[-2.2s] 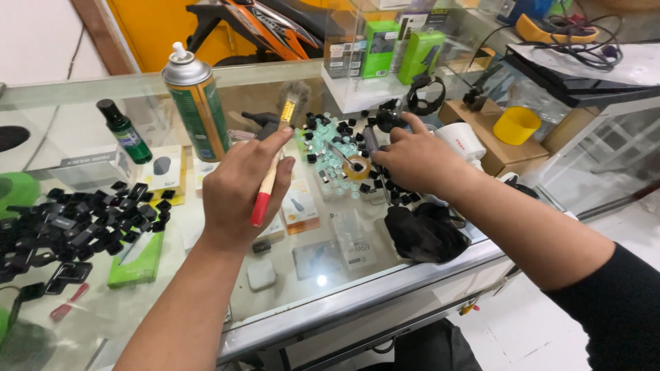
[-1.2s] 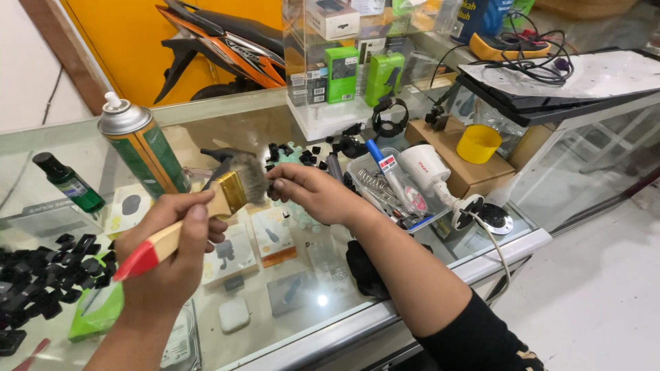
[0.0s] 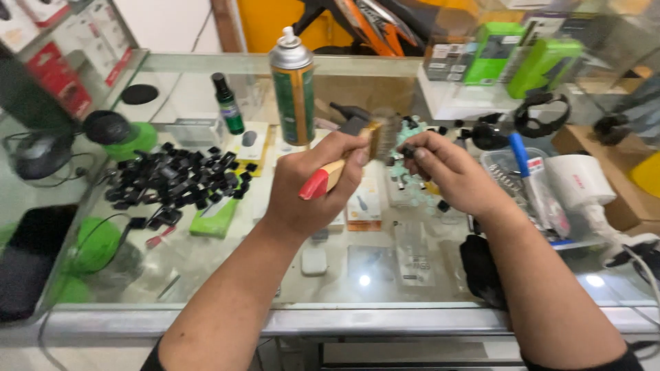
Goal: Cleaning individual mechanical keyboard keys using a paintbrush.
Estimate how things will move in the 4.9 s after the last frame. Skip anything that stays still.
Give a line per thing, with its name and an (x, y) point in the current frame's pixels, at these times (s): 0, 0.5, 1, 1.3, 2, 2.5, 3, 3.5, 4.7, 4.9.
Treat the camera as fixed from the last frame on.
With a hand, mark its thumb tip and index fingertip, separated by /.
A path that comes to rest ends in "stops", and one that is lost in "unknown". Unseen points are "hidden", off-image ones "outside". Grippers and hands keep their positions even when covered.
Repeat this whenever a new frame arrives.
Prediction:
wooden paintbrush with red-tipped handle: (349, 163) (345, 158) (352, 160) (351, 161) (289, 118) (302, 129) (367, 154) (369, 159) stops
left hand: (370, 159)/(377, 149) (354, 150)/(367, 150) (357, 156)/(369, 160) (349, 154)/(362, 156) (299, 129)/(303, 107) (318, 133)/(315, 115) (371, 166)/(381, 151) stops
right hand: (422, 153)/(406, 157) (413, 155)/(406, 150) (403, 163)/(398, 146) (404, 161)/(400, 146) (287, 188)/(276, 181) (333, 167)/(321, 161) (482, 131)/(487, 118) (504, 121)/(496, 110) (506, 135)/(496, 121) (485, 138)/(482, 119)

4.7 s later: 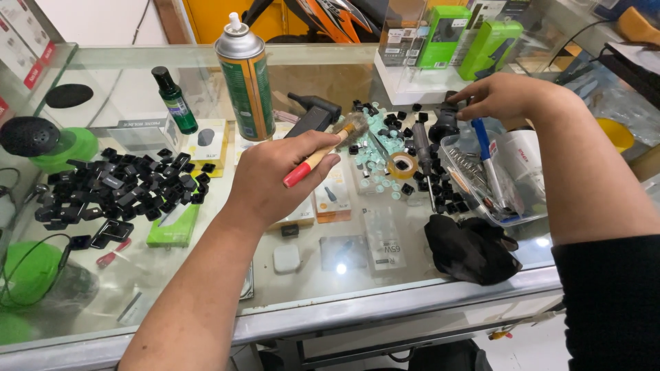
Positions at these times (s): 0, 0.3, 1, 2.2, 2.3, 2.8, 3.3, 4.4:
chunky black wristwatch: (445, 121) (446, 122) hidden (536, 180) (561, 180) (505, 197) stops
right hand: (458, 115)/(448, 102) (439, 120)/(436, 101) unknown

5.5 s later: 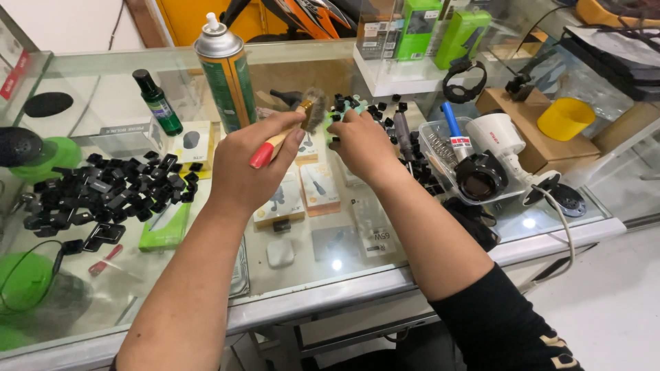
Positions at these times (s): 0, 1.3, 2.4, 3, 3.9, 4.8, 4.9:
wooden paintbrush with red-tipped handle: (289, 128) (273, 133) (264, 127) (275, 134) (257, 136) (170, 109) (152, 99)
black keycap: (335, 138) (318, 118) (318, 128) (326, 121) (319, 130) (279, 142) (253, 175)
left hand: (300, 129)/(306, 116) (275, 119)/(288, 117) (266, 121)/(285, 120) (272, 128)/(288, 128) (259, 124)/(275, 126) (166, 101)/(189, 91) (147, 98)/(166, 86)
right hand: (336, 146)/(336, 136) (322, 121)/(314, 109) (312, 127)/(300, 123) (321, 124)/(306, 115) (313, 143)/(311, 126) (307, 141)/(292, 129) (280, 167)/(264, 161)

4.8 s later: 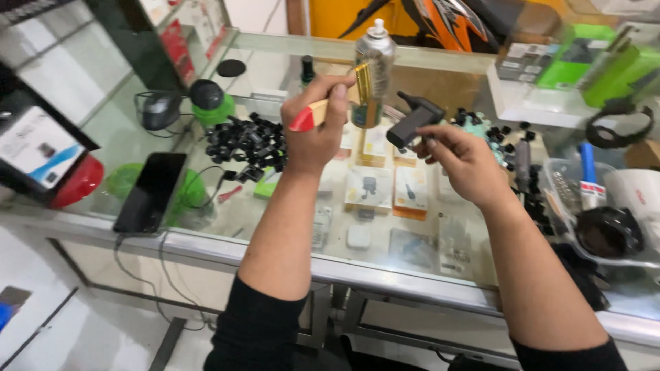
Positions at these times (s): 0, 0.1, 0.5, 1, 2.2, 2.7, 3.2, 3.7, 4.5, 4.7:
wooden paintbrush with red-tipped handle: (342, 95) (336, 85) (326, 85) (350, 91) (409, 133) (395, 126) (395, 130) (405, 131) (418, 135) (417, 138)
black keycap: (418, 140) (387, 161) (328, 143) hidden (279, 189) stops
black keycap: hidden hidden hidden (489, 139) (468, 136) (458, 136) (449, 135) (451, 136) stops
left hand: (343, 88)/(360, 84) (334, 84)/(348, 78) (323, 79)/(336, 72) (349, 89)/(359, 86) (415, 125)/(423, 120) (394, 107)/(406, 114) (398, 114)/(406, 123) (410, 137)/(422, 125) (417, 145)/(435, 132) (417, 152)/(434, 139)
right hand: (428, 145)/(418, 132) (397, 161)/(384, 152) (332, 153)/(338, 142) (501, 140)/(488, 135) (441, 146)/(450, 96) (441, 146)/(456, 80) (434, 148)/(456, 82) (434, 148)/(464, 83) (431, 146)/(478, 84) (438, 144)/(478, 85)

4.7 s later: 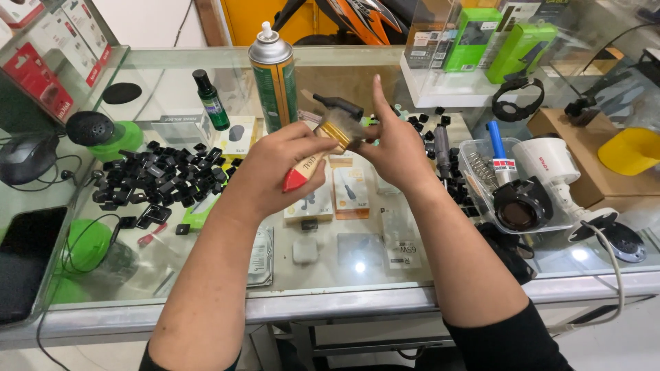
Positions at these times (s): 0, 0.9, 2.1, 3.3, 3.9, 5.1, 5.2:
wooden paintbrush with red-tipped handle: (321, 147) (317, 142) (287, 128) (223, 112) (252, 118) (316, 140) (304, 125)
black keycap: (353, 142) (348, 146) (341, 144) (243, 196) hidden hidden hidden
left hand: (324, 162)/(339, 146) (316, 136)/(322, 132) (287, 122)/(300, 117) (219, 99)/(238, 88) (258, 104)/(269, 95) (317, 130)/(329, 120) (312, 126)/(321, 114)
right hand: (353, 146)/(379, 80) (350, 151)/(357, 101) (341, 139)/(327, 133) (382, 118)/(370, 111) (418, 128)/(419, 123) (364, 132)/(371, 89) (360, 134)/(369, 87)

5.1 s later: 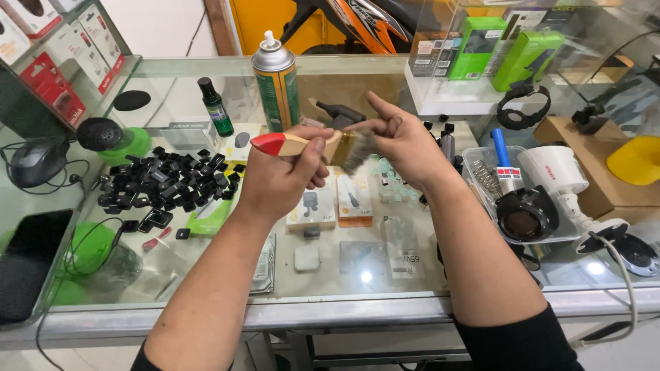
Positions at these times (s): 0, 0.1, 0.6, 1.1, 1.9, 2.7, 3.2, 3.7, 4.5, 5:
wooden paintbrush with red-tipped handle: (315, 147) (303, 132) (325, 161) (308, 138) (303, 136) (288, 129) (295, 130) (297, 132) (264, 129) (276, 130)
black keycap: (356, 135) (353, 137) (358, 138) (357, 138) (365, 139) (352, 142) (354, 144) (361, 145) (314, 185) hidden
left hand: (316, 137)/(328, 127) (311, 134)/(321, 121) (333, 150)/(343, 145) (311, 135)/(324, 130) (299, 126)/(316, 122) (286, 122)/(305, 112) (293, 125)/(311, 121) (292, 122)/(312, 116) (269, 118)/(281, 102) (282, 122)/(296, 110)
right hand: (365, 140)/(373, 97) (362, 142)/(372, 95) (367, 142)/(385, 93) (365, 147)/(381, 82) (361, 143)/(367, 91) (354, 147)/(348, 124) (357, 148)/(352, 128) (356, 137)/(344, 136) (318, 195)/(309, 180) (429, 137)/(424, 125)

